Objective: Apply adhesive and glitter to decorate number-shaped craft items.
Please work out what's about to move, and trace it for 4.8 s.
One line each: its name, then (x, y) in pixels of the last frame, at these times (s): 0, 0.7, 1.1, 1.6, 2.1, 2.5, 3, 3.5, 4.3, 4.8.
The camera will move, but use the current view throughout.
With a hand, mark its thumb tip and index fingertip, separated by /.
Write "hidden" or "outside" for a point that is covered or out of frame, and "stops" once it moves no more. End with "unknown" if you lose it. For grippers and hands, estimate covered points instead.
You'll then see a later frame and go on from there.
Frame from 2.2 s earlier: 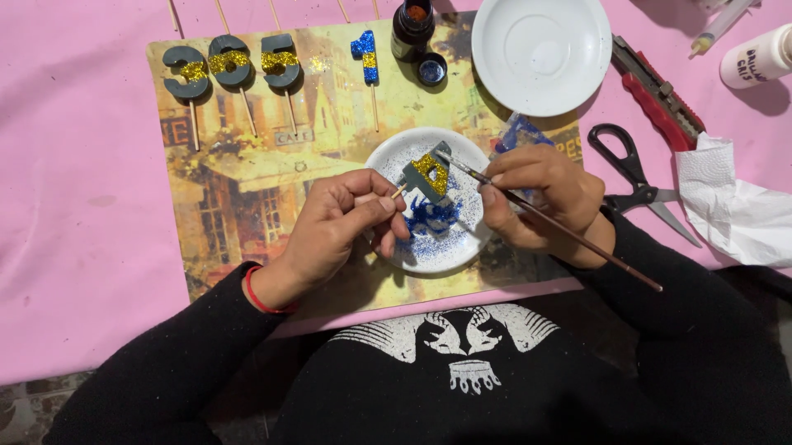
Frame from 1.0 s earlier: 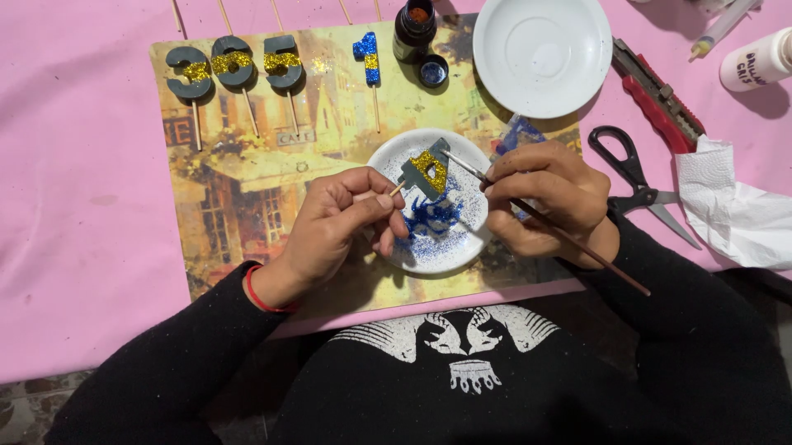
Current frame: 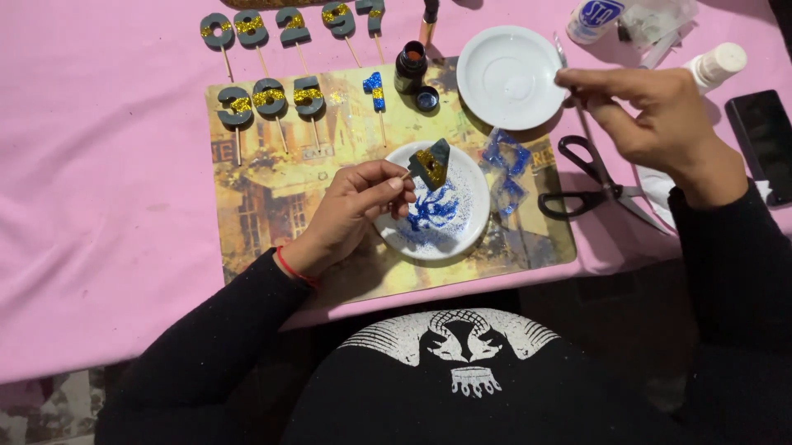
glittery number 4 on a stick: (428, 164) (432, 161) (427, 150) (431, 154) (430, 156) (429, 162) (435, 176) (437, 190) (427, 193) (428, 193)
brown-handled paintbrush: (582, 116) (587, 82) (582, 75) (586, 79) (593, 81) (584, 97) stops
dark brown glitter bottle: (410, 68) (410, 68) (410, 68) (410, 68) (410, 68) (410, 68) (416, 79) (495, 90) (469, 148) (475, 156)
left hand: (400, 185)/(411, 180) (409, 182)/(416, 190) (407, 177)/(416, 185) (409, 182)/(418, 186) (408, 183)/(417, 187) (407, 188)/(417, 197) (409, 200)/(416, 215) (407, 208)/(410, 224) (396, 204)/(402, 225) (395, 207)/(402, 227)
right hand: (590, 97)/(567, 72) (567, 80)/(565, 61) (569, 69)/(554, 56) (573, 75)/(557, 67) (576, 81)/(565, 65) (578, 74)/(575, 50) (405, 92)/(418, 59) (497, 118)/(497, 67) (477, 194)/(477, 145) (478, 200)/(484, 158)

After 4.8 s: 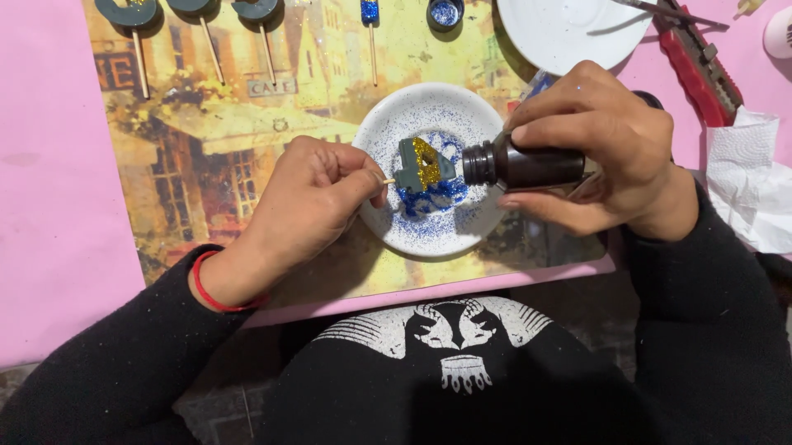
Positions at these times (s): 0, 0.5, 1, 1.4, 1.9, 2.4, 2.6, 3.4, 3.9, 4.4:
right hand: (500, 197)/(523, 137) (498, 201)/(526, 124) (497, 202)/(519, 135) (498, 203)/(524, 133) (493, 204)/(517, 145) (496, 202)/(529, 130) (495, 200)/(525, 129) (498, 199)/(526, 120) (497, 204)/(524, 139) (497, 205)/(518, 142)

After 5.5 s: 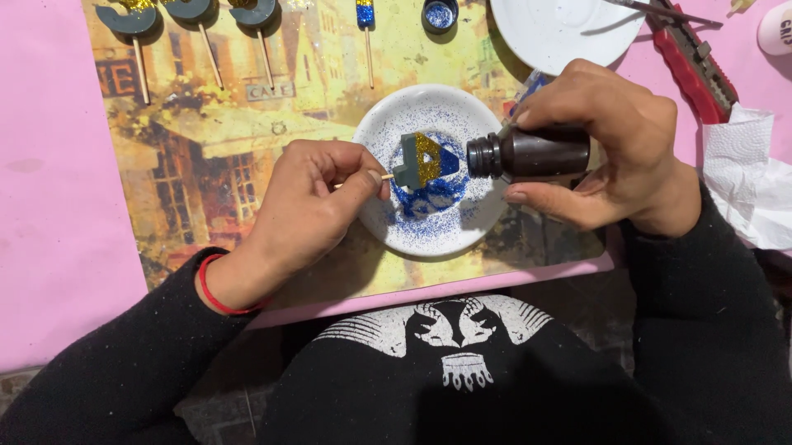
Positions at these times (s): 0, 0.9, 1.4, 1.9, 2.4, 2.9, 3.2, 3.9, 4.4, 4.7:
glittery number 4 on a stick: (426, 162) (429, 168) (429, 175) (430, 175) (430, 174) (431, 173) (430, 173) (429, 174) (430, 181) (429, 180)
left hand: (374, 177)/(386, 201) (385, 176)/(397, 189) (386, 176)/(397, 184) (384, 174)/(398, 185) (385, 174)/(398, 185) (386, 173)/(400, 184) (386, 174)/(398, 185) (386, 176)/(397, 187) (386, 176)/(397, 187) (385, 176)/(396, 195)
right hand: (507, 190)/(528, 119) (518, 193)/(540, 113) (511, 197)/(529, 119) (512, 201)/(530, 113) (507, 201)/(518, 124) (520, 191)/(540, 105) (515, 195)/(530, 117) (515, 194)/(534, 116) (524, 190)/(541, 109) (529, 191)/(544, 117)

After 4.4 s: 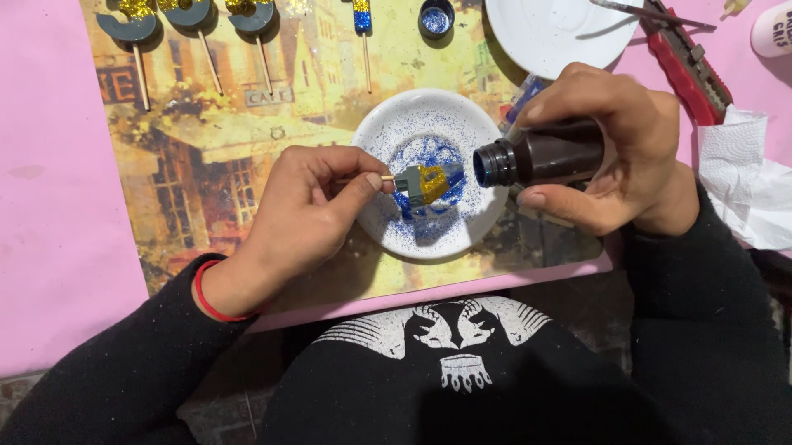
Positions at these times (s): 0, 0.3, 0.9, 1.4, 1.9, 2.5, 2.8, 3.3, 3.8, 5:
dark brown glitter bottle: (540, 153) (543, 156) (539, 154) (540, 156) (566, 162) (550, 156) (531, 150) (524, 156) (517, 159) (508, 162)
left hand: (384, 179)/(396, 190) (383, 179)/(394, 198) (382, 179)/(393, 198) (382, 182)/(393, 195) (385, 180)/(395, 182) (375, 175)/(391, 179) (370, 179)/(388, 180) stops
right hand: (523, 193)/(538, 112) (527, 193)/(541, 120) (520, 193)/(539, 116) (521, 195)/(539, 117) (542, 203)/(563, 117) (531, 200)/(546, 115) (514, 191)/(527, 111) (509, 195)/(521, 119) (501, 200)/(513, 120) (490, 203)/(504, 128)

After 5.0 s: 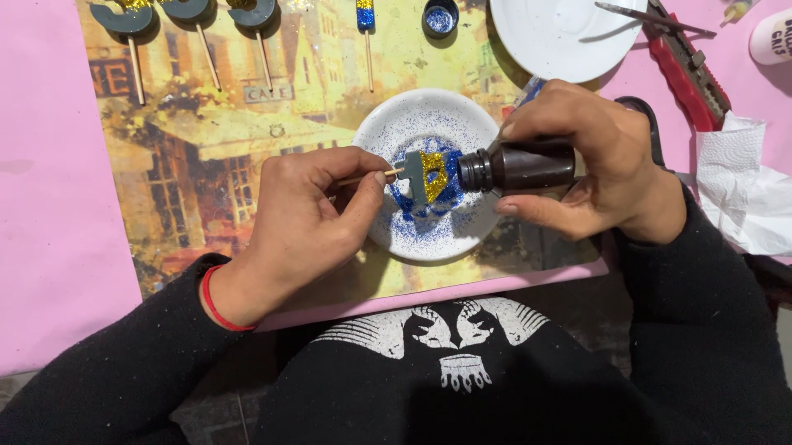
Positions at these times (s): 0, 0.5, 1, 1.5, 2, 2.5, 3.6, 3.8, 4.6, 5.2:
dark brown glitter bottle: (519, 166) (517, 162) (514, 159) (515, 157) (516, 156) (534, 152) (523, 162) (519, 163) (518, 162) (521, 153)
left hand: (374, 177)/(389, 183) (375, 180)/(392, 184) (376, 184)/(393, 187) (376, 184)/(393, 191) (376, 184)/(393, 193) (379, 182)/(391, 190) (381, 183)/(377, 202) stops
right hand: (499, 206)/(516, 130) (500, 200)/(512, 128) (495, 195)/(509, 128) (498, 194)/(511, 118) (499, 193)/(514, 121) (519, 188)/(529, 114) (507, 198)/(518, 122) (502, 199)/(513, 134) (502, 196)/(517, 124) (504, 190)/(517, 117)

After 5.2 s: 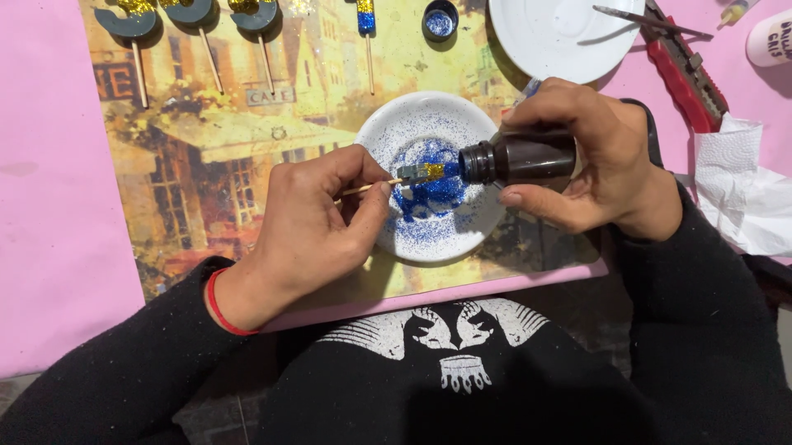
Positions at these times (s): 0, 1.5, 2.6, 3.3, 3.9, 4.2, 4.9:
glittery number 4 on a stick: (428, 172) (427, 170) (439, 186) (439, 188) (439, 190) (428, 192) (430, 197)
dark brown glitter bottle: (520, 156) (535, 152) (585, 138) (598, 166) (601, 138) (583, 128) outside
left hand: (381, 189)/(377, 206) (380, 179)/(382, 192) (387, 175)/(387, 194) (393, 177)/(396, 200) (387, 175)/(381, 191) (379, 175)/(371, 196) (383, 172)/(369, 197)
right hand: (503, 193)/(516, 120) (518, 189)/(532, 115) (580, 177)/(578, 78) (588, 210)/(597, 118) (604, 179)/(602, 76) (593, 164)/(573, 79) outside

